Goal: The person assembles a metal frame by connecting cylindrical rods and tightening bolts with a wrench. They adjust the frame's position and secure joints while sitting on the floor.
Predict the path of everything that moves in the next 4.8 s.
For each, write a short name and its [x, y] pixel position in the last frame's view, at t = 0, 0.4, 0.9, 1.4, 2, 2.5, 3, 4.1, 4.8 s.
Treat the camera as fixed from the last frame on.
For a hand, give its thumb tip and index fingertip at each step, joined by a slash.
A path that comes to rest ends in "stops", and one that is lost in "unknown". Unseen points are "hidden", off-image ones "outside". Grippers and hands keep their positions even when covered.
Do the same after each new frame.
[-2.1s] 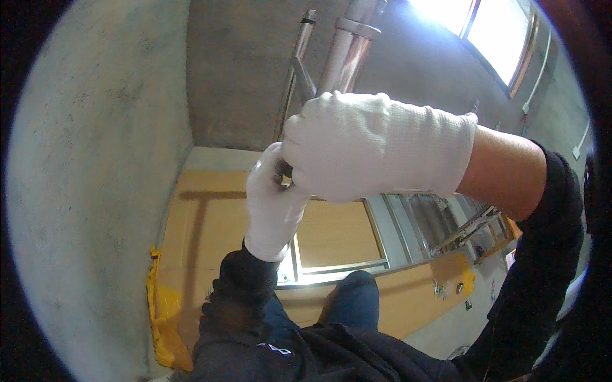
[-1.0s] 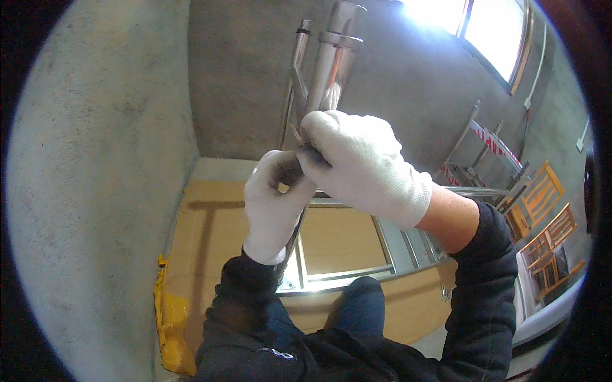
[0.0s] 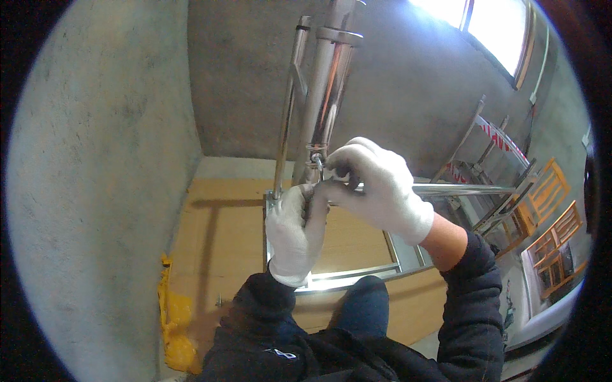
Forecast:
steel leg tube: [312, 148] [306, 150] [317, 97] [302, 172] [309, 169] stops
bolt with curved washer: [317, 156] [308, 159] [306, 159] [303, 158] [302, 156] [294, 154] [279, 142] [285, 139] [292, 136]
hex key wrench: [319, 171] [336, 174] [358, 178] [380, 183] [376, 202] [398, 211] [376, 194] hidden hidden
short steel crossbar: [299, 84] [299, 84] [299, 84] [299, 84] [299, 84] [299, 84] [299, 84] [312, 90] [311, 90]
left hand: [322, 195]/[316, 198] [314, 197]/[310, 191] [303, 175]/[279, 146] [314, 167]/[292, 136] [298, 168]/[302, 158] [296, 162]/[283, 163] [288, 151]/[268, 158] [290, 147]/[273, 155] [302, 142]/[275, 149]
right hand: [328, 186]/[336, 166] [329, 185]/[331, 176] [297, 197]/[292, 186] [380, 179]/[376, 173] [377, 200]/[377, 195] [397, 206]/[399, 203] [370, 197]/[366, 191] [308, 103]/[295, 119] [308, 102]/[293, 121]

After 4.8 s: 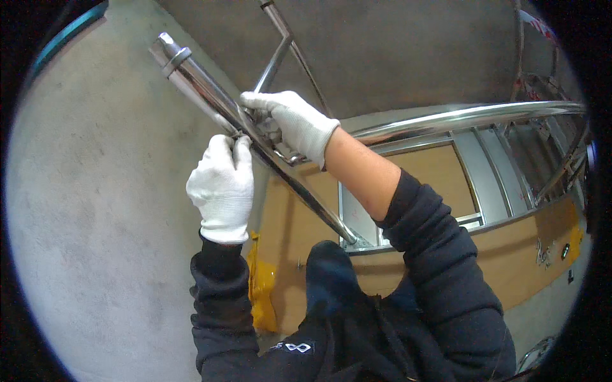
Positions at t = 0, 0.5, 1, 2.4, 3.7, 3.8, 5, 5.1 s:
bolt with curved washer: [236, 137] [233, 145] [237, 143] [236, 144] [239, 146] [238, 145] [235, 163] [230, 163]
left hand: [243, 138]/[230, 151] [240, 144]/[232, 157] [238, 143]/[241, 156] [245, 146]/[236, 163] [234, 142]/[248, 164] [236, 143]/[248, 163] [223, 175]/[233, 167] [223, 178]/[232, 179]
right hand: [245, 99]/[246, 117] [244, 104]/[244, 121] [245, 102]/[243, 120] [244, 103]/[243, 121] [243, 103]/[243, 122] [244, 104]/[244, 122] [263, 98]/[261, 123] [261, 100]/[259, 124]

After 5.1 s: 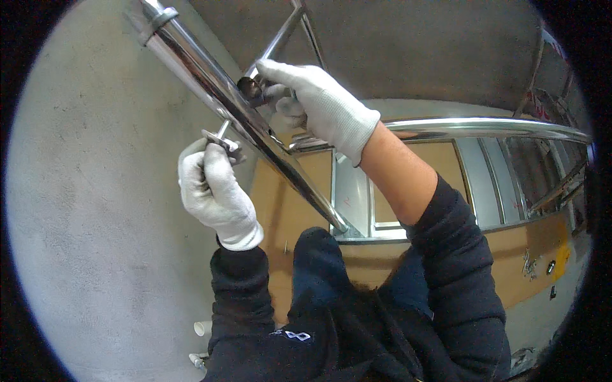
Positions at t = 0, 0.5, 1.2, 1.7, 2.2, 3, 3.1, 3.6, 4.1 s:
steel leg tube: [258, 137] [258, 137] [258, 137] [275, 185] [295, 167] [259, 243] [275, 241] [287, 220] [226, 249]
metal foot insert with collar: [151, 17] hidden hidden hidden hidden [220, 235] [237, 235] [179, 261] [202, 326]
bolt with curved washer: [220, 138] [222, 224] [281, 257] [291, 263] stops
short steel crossbar: [274, 48] hidden hidden hidden hidden [277, 70] stops
left hand: [211, 156]/[221, 158] [191, 225]/[205, 209] [282, 259]/[282, 262] [278, 264]/[274, 272] [281, 234]/[285, 237] [257, 234]/[262, 218] [261, 234]/[264, 218] [183, 266]/[183, 249] [215, 319]/[197, 296]
right hand: [264, 69]/[258, 97] [285, 136]/[284, 135] [361, 221]/[363, 223] [324, 228]/[331, 213] [311, 209]/[318, 192] [413, 214]/[411, 205] [421, 209]/[420, 201] [420, 190]/[425, 176] [402, 227]/[401, 222]

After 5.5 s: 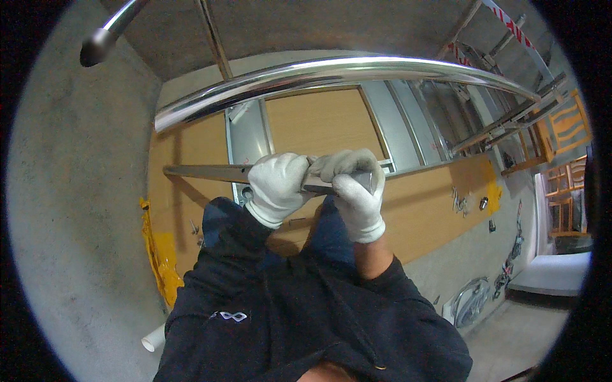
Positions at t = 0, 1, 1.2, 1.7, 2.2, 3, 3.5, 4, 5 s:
steel leg tube: [244, 174] [190, 228] [274, 220] [297, 263] [313, 248] [337, 256] [337, 255] [349, 253] [352, 249]
metal foot insert with collar: [352, 182] [381, 177] [414, 167] [430, 181] [418, 174] [410, 207] [414, 206] [420, 205] [417, 198]
left hand: [320, 179]/[311, 163] [344, 206]/[342, 185] [340, 217]/[351, 191] [352, 253]/[360, 242] [324, 277]/[333, 258] [394, 245]/[390, 236] [399, 241]/[399, 222] [400, 243]/[402, 219] [396, 238]/[390, 219]
right hand: [335, 182]/[341, 171] [369, 180]/[368, 175] [398, 167]/[396, 160] [414, 183]/[414, 172] [413, 194]/[401, 177] [412, 187]/[404, 183] [425, 179]/[420, 176] [433, 184]/[432, 181] [434, 169]/[428, 166]

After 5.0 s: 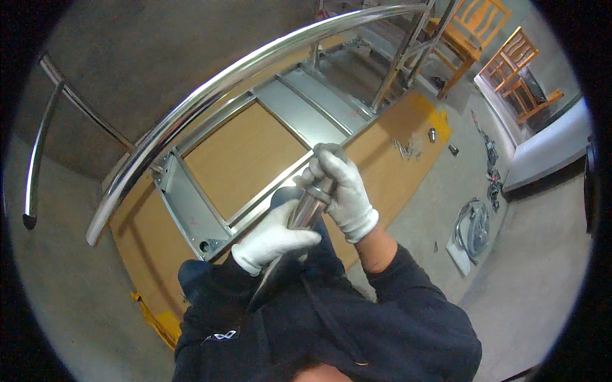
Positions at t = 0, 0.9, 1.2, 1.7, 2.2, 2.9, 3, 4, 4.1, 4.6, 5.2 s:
steel leg tube: [282, 265] [293, 194] [296, 196] [299, 195] [294, 191] [285, 180] [281, 181] [282, 176] [282, 179] [264, 190] [258, 195]
metal foot insert with collar: [321, 189] [303, 172] [304, 180] [304, 181] [298, 174] [289, 164] [286, 164] [286, 157] [287, 161] [266, 175] [261, 169]
left hand: [319, 236]/[314, 218] [300, 212]/[284, 194] [310, 210]/[301, 192] [312, 204]/[295, 189] [305, 195]/[289, 189] [298, 187]/[281, 176] [297, 186]/[279, 177] [294, 182]/[277, 172] [293, 185]/[277, 174] [280, 196]/[264, 187] [271, 202]/[262, 196]
right hand: [324, 153]/[320, 152] [297, 149]/[296, 151] [304, 153]/[292, 146] [299, 156]/[297, 154] [289, 152]/[288, 152] [283, 142]/[284, 141] [283, 141]/[285, 140] [279, 132]/[279, 130] [279, 131]/[279, 132] [262, 152]/[261, 160] [254, 151]/[256, 154]

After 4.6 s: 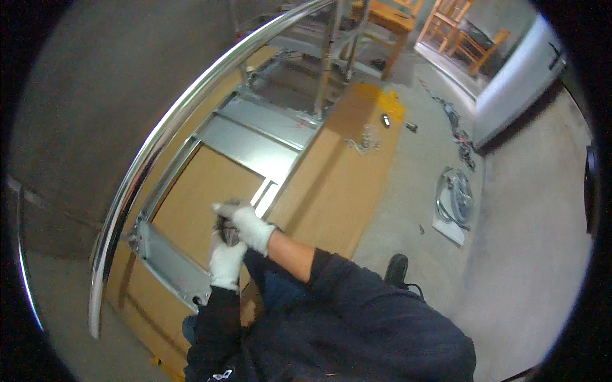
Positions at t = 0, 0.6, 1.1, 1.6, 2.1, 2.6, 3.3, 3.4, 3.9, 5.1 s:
steel leg tube: [230, 238] [227, 243] [224, 242] [227, 238] [227, 235] [231, 231] [243, 237] [242, 236] [236, 233] [249, 321]
metal foot insert with collar: [228, 223] [222, 217] [219, 215] [222, 209] [224, 208] [231, 202] [239, 208] [236, 207] [229, 203] [318, 216]
left hand: [247, 239]/[230, 233] [241, 246]/[231, 243] [237, 245]/[230, 241] [240, 243]/[227, 238] [241, 242]/[232, 239] [247, 242]/[233, 236] [257, 244]/[238, 237] [256, 243]/[238, 235] [251, 241]/[234, 234] [274, 296]/[263, 282]
right hand: [216, 202]/[218, 210] [210, 202]/[213, 203] [207, 198]/[210, 200] [210, 196]/[213, 197] [212, 192]/[217, 193] [213, 195]/[219, 198] [225, 188]/[229, 188] [224, 187]/[228, 187] [214, 182]/[217, 182] [310, 207]/[315, 204]

